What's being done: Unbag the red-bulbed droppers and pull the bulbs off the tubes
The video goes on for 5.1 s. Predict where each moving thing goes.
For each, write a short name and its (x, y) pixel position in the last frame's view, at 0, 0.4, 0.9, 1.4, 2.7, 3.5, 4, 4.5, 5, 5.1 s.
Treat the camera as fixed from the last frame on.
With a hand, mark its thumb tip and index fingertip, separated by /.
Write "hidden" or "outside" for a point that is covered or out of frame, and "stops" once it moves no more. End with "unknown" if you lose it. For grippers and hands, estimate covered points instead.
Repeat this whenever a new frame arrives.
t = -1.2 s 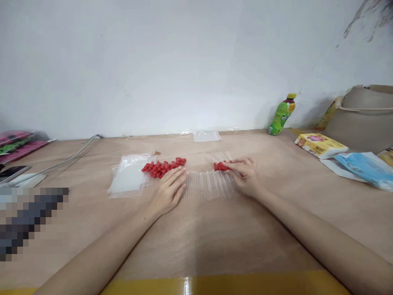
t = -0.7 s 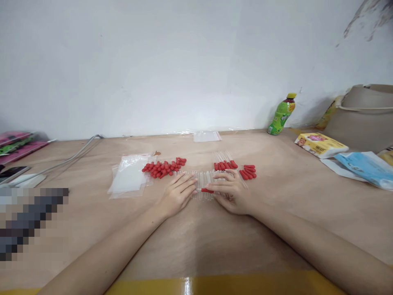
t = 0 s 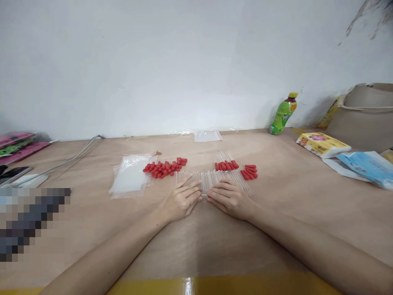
red rubber bulb: (209, 196) (233, 170) (259, 154) (252, 164) hidden (251, 167) stops
clear dropper tube: (201, 196) (182, 178) (176, 180) (176, 186) hidden hidden hidden hidden hidden hidden
red rubber bulb: (235, 165) (235, 165) (235, 165) (235, 165) (228, 162) (208, 189) (209, 194) (211, 194) (228, 176) (236, 168)
clear dropper tube: (229, 156) (229, 156) (229, 156) (229, 156) (218, 155) (200, 189) (201, 194) (202, 193) (186, 176) (183, 174)
left hand: (200, 197)/(204, 196) (182, 183)/(186, 179) (175, 179)/(181, 175) (186, 188)/(186, 183) (185, 184)/(190, 176) (199, 191)/(200, 187) (199, 196)/(202, 192) (199, 194)/(201, 193) (183, 181)/(186, 178) (179, 177)/(183, 173)
right hand: (210, 198)/(207, 196) (231, 175)/(228, 172) (252, 154)/(254, 152) (249, 165)/(249, 166) (231, 165)/(229, 163) (207, 197)/(205, 187) (208, 196)/(205, 193) (213, 195)/(208, 193) (227, 178)/(226, 177) (235, 168)/(233, 166)

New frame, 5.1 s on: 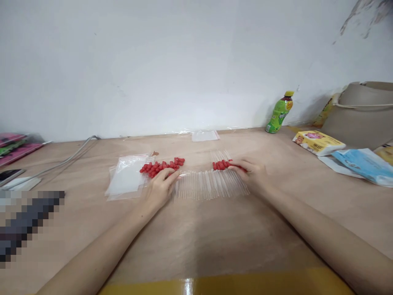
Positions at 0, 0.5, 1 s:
red rubber bulb: (233, 167) (255, 156) (250, 162)
clear dropper tube: (181, 175) (177, 179) (173, 187)
left hand: (177, 178)/(181, 173) (177, 182)/(183, 181) (185, 187)/(185, 185)
right hand: (232, 167)/(230, 165) (251, 159)/(249, 158) (248, 158)/(247, 161)

